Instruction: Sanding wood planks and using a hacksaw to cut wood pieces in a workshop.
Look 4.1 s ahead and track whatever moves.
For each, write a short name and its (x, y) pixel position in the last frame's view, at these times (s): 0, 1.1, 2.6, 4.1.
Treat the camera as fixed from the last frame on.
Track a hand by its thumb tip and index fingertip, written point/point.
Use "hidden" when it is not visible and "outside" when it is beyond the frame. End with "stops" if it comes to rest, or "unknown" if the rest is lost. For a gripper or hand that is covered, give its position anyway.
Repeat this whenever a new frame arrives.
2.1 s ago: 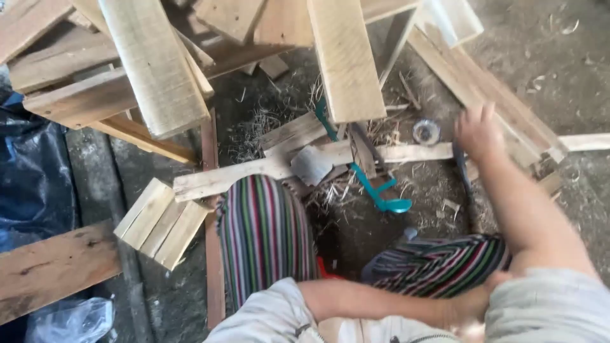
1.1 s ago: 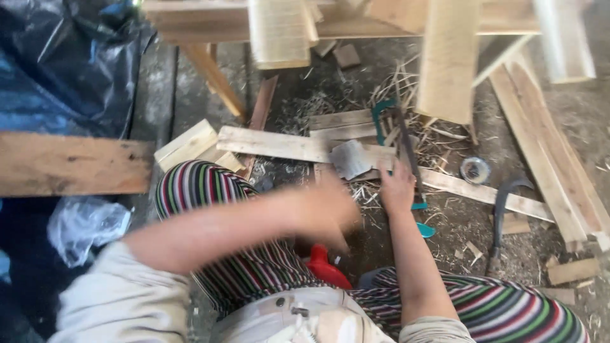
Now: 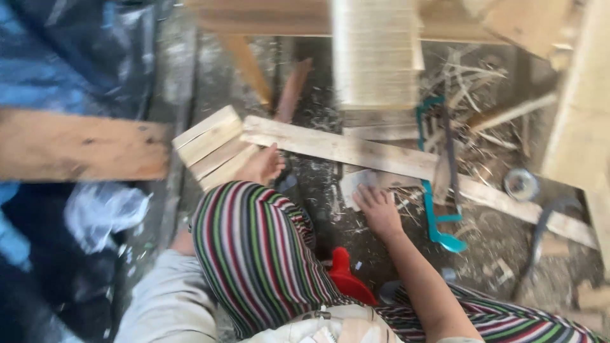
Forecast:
sandpaper sheet: (359, 187) (403, 191) (364, 168) (364, 168)
long pale plank with knots: (341, 150) (308, 147) outside outside
left hand: (273, 142)/(278, 154) (266, 132)/(275, 100) (446, 297)/(459, 231) (505, 253)/(503, 223)
right hand: (369, 210)/(354, 195) (414, 215)/(411, 207) outside outside/(570, 224)

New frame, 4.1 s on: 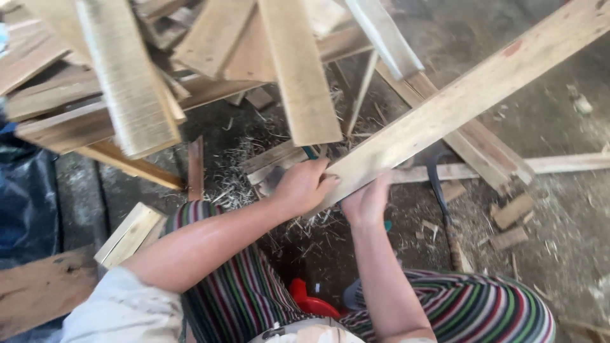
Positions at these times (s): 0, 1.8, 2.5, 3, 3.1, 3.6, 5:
wide plank with saw marks: (297, 67) (198, 78) (410, 130) (371, 160) (340, 147) outside hidden
left hand: (333, 182)/(327, 165) (216, 158)/(214, 109) (222, 207)/(237, 161) (209, 272)/(238, 256) (181, 291)/(219, 265) outside (248, 254)/(253, 232)
right hand: (400, 156)/(370, 142) (602, 297)/(609, 284) (498, 111)/(454, 100) (410, 190)/(392, 164) (377, 215)/(348, 191) (343, 176)/(329, 164) (424, 201)/(428, 200)

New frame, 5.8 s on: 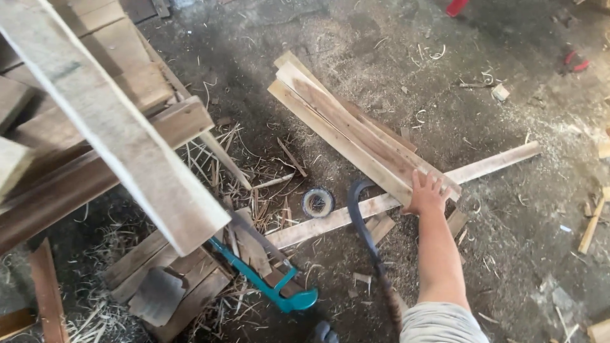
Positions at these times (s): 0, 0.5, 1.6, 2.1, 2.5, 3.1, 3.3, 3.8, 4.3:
sandpaper sheet: (157, 296) (157, 296) (157, 296) (157, 296) (157, 296) (157, 296) (157, 296) (183, 274) (292, 231)
narrow yellowish plank: (338, 143) (328, 142) (282, 219) (248, 249) (164, 320) (82, 342) (85, 328) outside (61, 341)
reddish-grained plank: (356, 131) (350, 129) (272, 212) (268, 225) (264, 214) stops
right hand: (401, 212)/(416, 171) (379, 217)/(395, 177) (267, 302)/(285, 279) (228, 315)/(235, 301) outside (259, 279)/(267, 263) (235, 297)/(229, 284) (198, 281)/(196, 258) (302, 229)/(310, 228)

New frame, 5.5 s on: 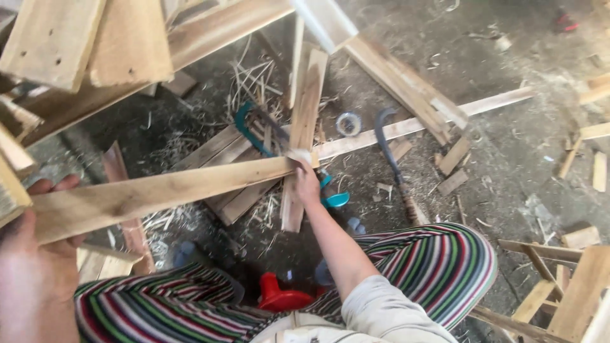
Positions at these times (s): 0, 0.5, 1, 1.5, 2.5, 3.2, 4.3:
sandpaper sheet: (301, 158) (212, 180) (244, 152) (298, 162) (242, 162) (239, 168) (229, 183)
narrow yellowish plank: (176, 188) (175, 192) (176, 187) (159, 203) (180, 199) (198, 197) (128, 243)
left hand: (28, 212)/(46, 185) (47, 215)/(36, 190) (54, 234)/(8, 194) (57, 235)/(24, 206) (70, 224)/(54, 198) (83, 202)/(97, 191) (83, 234)/(36, 212)
right hand: (297, 172)/(296, 160) (214, 196)/(204, 189) (248, 169)/(244, 148) (303, 168)/(300, 164) (245, 180)/(232, 160) (254, 184)/(247, 172) (240, 189)/(230, 179)

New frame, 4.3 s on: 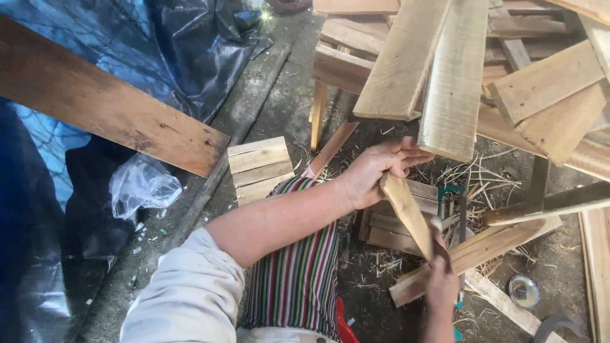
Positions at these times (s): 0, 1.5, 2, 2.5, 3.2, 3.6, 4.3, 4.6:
sandpaper sheet: (437, 240) (456, 254) (427, 230) (440, 254) (414, 253) (448, 279) (435, 244) (436, 306)
narrow yellowish plank: (408, 213) (445, 220) (441, 229) (432, 217) (414, 215) (411, 217) (405, 204) (418, 233)
left hand: (396, 179)/(409, 149) (407, 177)/(433, 132) (396, 193)/(432, 147) (403, 161)/(406, 125) (367, 148)/(392, 107) (388, 153)/(371, 133) (402, 174)/(391, 131) (403, 199)/(392, 170)
right hand: (439, 253)/(437, 236) (445, 268)/(457, 250) (410, 252)/(420, 236) (429, 268)/(431, 252) (417, 256)/(405, 246) (438, 290)/(440, 281) (430, 259)/(429, 256) (430, 308)/(425, 312)

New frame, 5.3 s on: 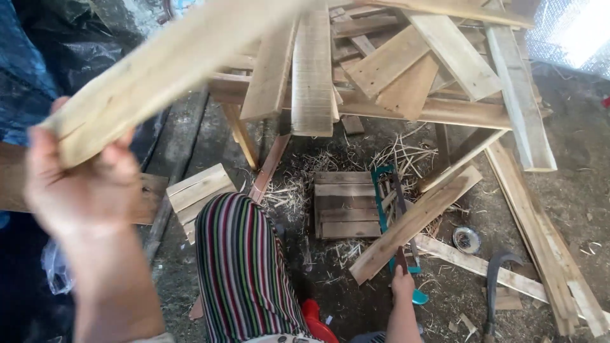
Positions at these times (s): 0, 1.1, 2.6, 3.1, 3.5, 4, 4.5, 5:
sandpaper sheet: (401, 261) (398, 269) (440, 243) (439, 238) (380, 194) (415, 223) (419, 234) (361, 187)
reddish-grained plank: (417, 222) (425, 221) (404, 199) (288, 197) (316, 192) stops
left hand: (45, 131)/(68, 103) (369, 293)/(375, 284) (386, 224)/(381, 215) (292, 179)/(297, 176) (323, 154)/(334, 156) (322, 148)/(327, 142) (311, 144)/(314, 133) (318, 149)/(325, 143)
right hand: (400, 268)/(400, 272) (403, 270)/(396, 280) (434, 246)/(428, 248) (430, 240)/(437, 231) (365, 208)/(359, 197) (407, 229)/(405, 217) (414, 238)/(413, 229) (356, 206)/(350, 192)

